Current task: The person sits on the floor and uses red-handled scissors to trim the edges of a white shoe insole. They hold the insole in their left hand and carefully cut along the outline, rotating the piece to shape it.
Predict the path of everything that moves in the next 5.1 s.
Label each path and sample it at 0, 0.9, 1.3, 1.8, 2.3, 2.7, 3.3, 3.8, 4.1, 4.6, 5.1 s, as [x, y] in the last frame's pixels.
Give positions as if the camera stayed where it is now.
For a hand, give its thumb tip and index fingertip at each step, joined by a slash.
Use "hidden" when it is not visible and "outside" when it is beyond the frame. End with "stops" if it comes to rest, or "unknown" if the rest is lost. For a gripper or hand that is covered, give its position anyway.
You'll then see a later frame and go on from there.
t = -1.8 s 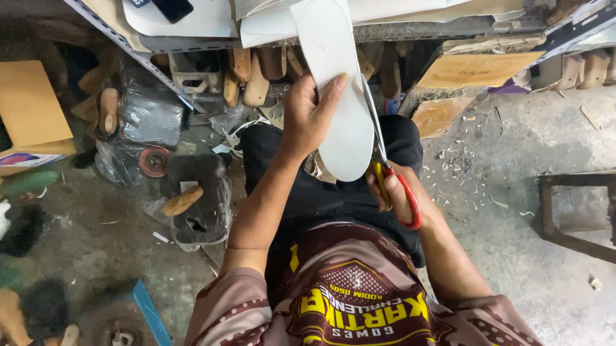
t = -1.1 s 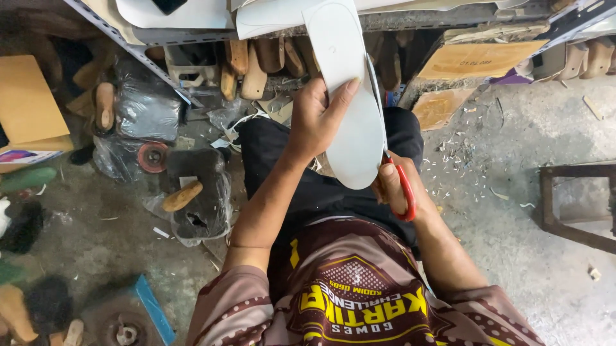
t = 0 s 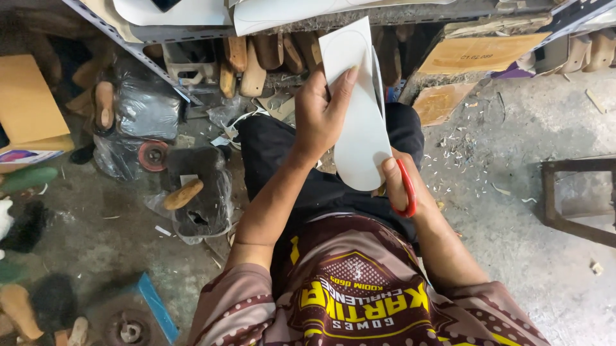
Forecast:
white shoe insole: [357, 106] [358, 107] [348, 108] [354, 116] [358, 117] [356, 117] [349, 127] [336, 131] [326, 133] [352, 118] [331, 107]
red and yellow handled scissors: [395, 159] [396, 158] [386, 150] [385, 150] [387, 147] [388, 147] [391, 145] [393, 150] [394, 153] [398, 138] [384, 145]
left hand: [353, 76]/[352, 77] [353, 80]/[347, 89] [345, 69]/[342, 87] [357, 80]/[357, 77] [360, 78]/[359, 72] [360, 80]/[360, 73] [371, 88]/[359, 110] [364, 96]/[350, 118] [356, 101]/[343, 119] [322, 145]/[361, 125] [367, 80]/[352, 67]
right hand: [389, 161]/[370, 177] [390, 163]/[373, 177] [387, 163]/[382, 182] [385, 164]/[369, 169] [387, 159]/[375, 181] [390, 160]/[376, 180] [395, 161]/[368, 166] [397, 164]/[376, 174] [398, 169]/[381, 178] [417, 148]/[369, 162] [391, 160]/[360, 169]

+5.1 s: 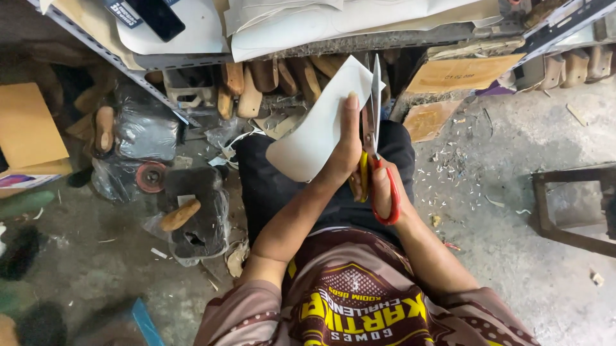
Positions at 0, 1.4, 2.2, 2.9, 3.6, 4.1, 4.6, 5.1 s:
white shoe insole: [321, 122] [304, 128] [294, 116] [307, 108] [293, 107] [298, 104] [295, 98] [295, 97]
left hand: [352, 96]/[339, 86] [349, 111]/[354, 91] [341, 104]/[352, 121] [347, 97]/[354, 122] [347, 100]/[355, 113] [348, 109]/[358, 116] [345, 109]/[353, 117] [342, 117]/[344, 129]
right hand: [380, 169]/[352, 180] [385, 165]/[357, 173] [388, 165]/[358, 172] [380, 169]/[352, 173] [385, 175]/[362, 179] [388, 176]/[358, 174] [389, 177]/[367, 184] [386, 178]/[366, 183]

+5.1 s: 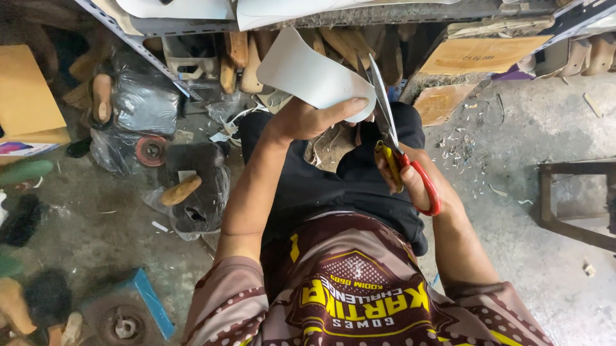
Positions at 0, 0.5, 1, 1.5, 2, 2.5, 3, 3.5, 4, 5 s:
white shoe insole: [310, 76] [310, 73] [311, 73] [327, 77] [336, 82] [338, 46] [344, 49] [342, 47] stops
red and yellow handled scissors: [398, 150] [397, 155] [405, 141] [404, 108] [403, 113] [401, 141] [388, 160] stops
left hand: [359, 101]/[361, 114] [359, 105]/[362, 117] [361, 108]/[364, 115] [361, 105]/[357, 100] [361, 127]/[362, 104] [347, 74]/[342, 84] [355, 76]/[356, 65] [352, 74]/[352, 65] stops
right hand: [402, 170]/[378, 173] [401, 173]/[387, 180] [407, 153]/[383, 160] [366, 116]/[367, 132] [369, 120]/[370, 125] [392, 152]/[376, 152] [379, 169]/[367, 168] [380, 170]/[370, 169] [380, 167]/[375, 172] [380, 169]/[376, 172]

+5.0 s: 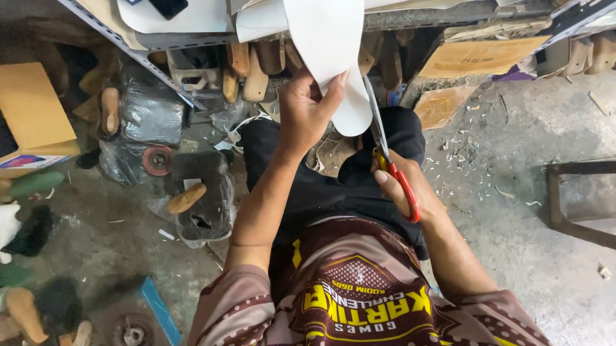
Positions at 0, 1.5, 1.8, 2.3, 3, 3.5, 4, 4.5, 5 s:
white shoe insole: [333, 52] [337, 62] [340, 65] [339, 66] [342, 74] [341, 76] [339, 74] [341, 74] [327, 78]
red and yellow handled scissors: [387, 161] [391, 161] [390, 159] [390, 158] [389, 154] [388, 153] [386, 151] [398, 140] [400, 149]
left hand: [343, 80]/[344, 68] [348, 88]/[349, 82] [354, 88]/[350, 89] [353, 92]/[349, 94] [356, 95]/[354, 94] [356, 96]/[352, 104] [354, 96]/[350, 104] [356, 99]/[352, 108] [339, 73]/[335, 76]
right hand: [377, 173]/[374, 175] [380, 168]/[384, 183] [377, 172]/[375, 183] [377, 172]/[374, 182] [375, 166]/[377, 174] [372, 164]/[378, 178] [371, 162]/[376, 181] [377, 143]/[373, 167] [375, 151]/[373, 163]

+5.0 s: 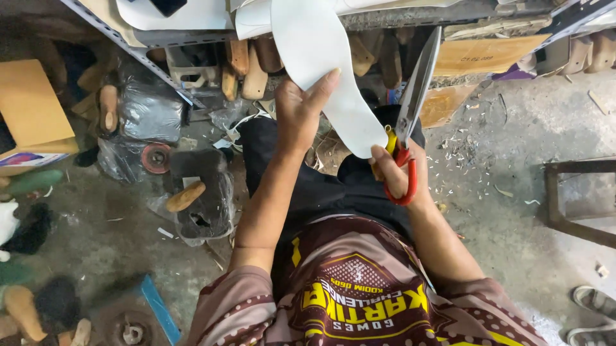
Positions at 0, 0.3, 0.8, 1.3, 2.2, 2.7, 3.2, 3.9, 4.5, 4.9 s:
white shoe insole: [327, 75] [327, 79] [337, 85] [341, 87] [333, 84] [336, 81] [338, 78] [334, 79] stops
red and yellow handled scissors: [400, 146] [391, 153] stops
left hand: [339, 69]/[336, 72] [333, 79]/[332, 64] [346, 83]/[341, 73] [342, 81]/[335, 74] [337, 80]/[329, 73] [356, 94]/[346, 84] [351, 93]/[346, 77] [348, 94]/[339, 76] stops
right hand: [375, 149]/[373, 160] [372, 160]/[377, 163] [371, 165]/[380, 169] [372, 163]/[381, 172] [375, 167]/[376, 183] [373, 166]/[377, 186] [376, 171]/[381, 191] [375, 171]/[377, 183] [375, 167]/[382, 186] [371, 169]/[379, 186]

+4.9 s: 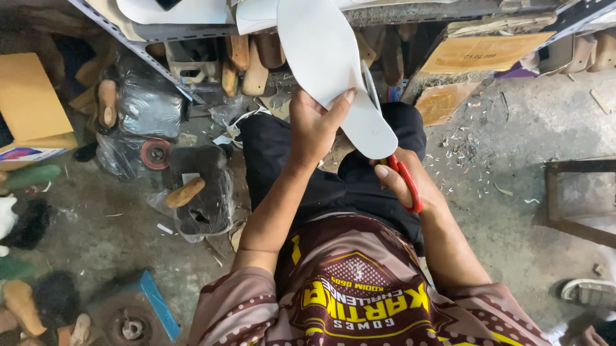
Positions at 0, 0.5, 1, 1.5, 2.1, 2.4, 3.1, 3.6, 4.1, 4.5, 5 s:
white shoe insole: [335, 75] [349, 83] [340, 101] [347, 106] [351, 110] [352, 111] [351, 116] [349, 117] [351, 124] stops
red and yellow handled scissors: [389, 153] [406, 145] [394, 144] [382, 149] [386, 145] [387, 145] [389, 143] [390, 144] [393, 144] stops
left hand: [351, 93]/[337, 72] [360, 107]/[344, 84] [343, 81]/[334, 64] [347, 88]/[339, 71] [351, 95]/[346, 84] [353, 98]/[349, 87] [355, 102]/[349, 93] [352, 102]/[346, 95] [358, 107]/[354, 98] stops
right hand: [372, 167]/[380, 185] [377, 146]/[382, 159] [387, 163]/[371, 154] [375, 165]/[368, 165] [380, 160]/[374, 166] [377, 159]/[371, 166] [381, 163]/[370, 160] [386, 159]/[371, 161] [387, 162]/[370, 159] [389, 162]/[372, 162] [390, 161]/[376, 165]

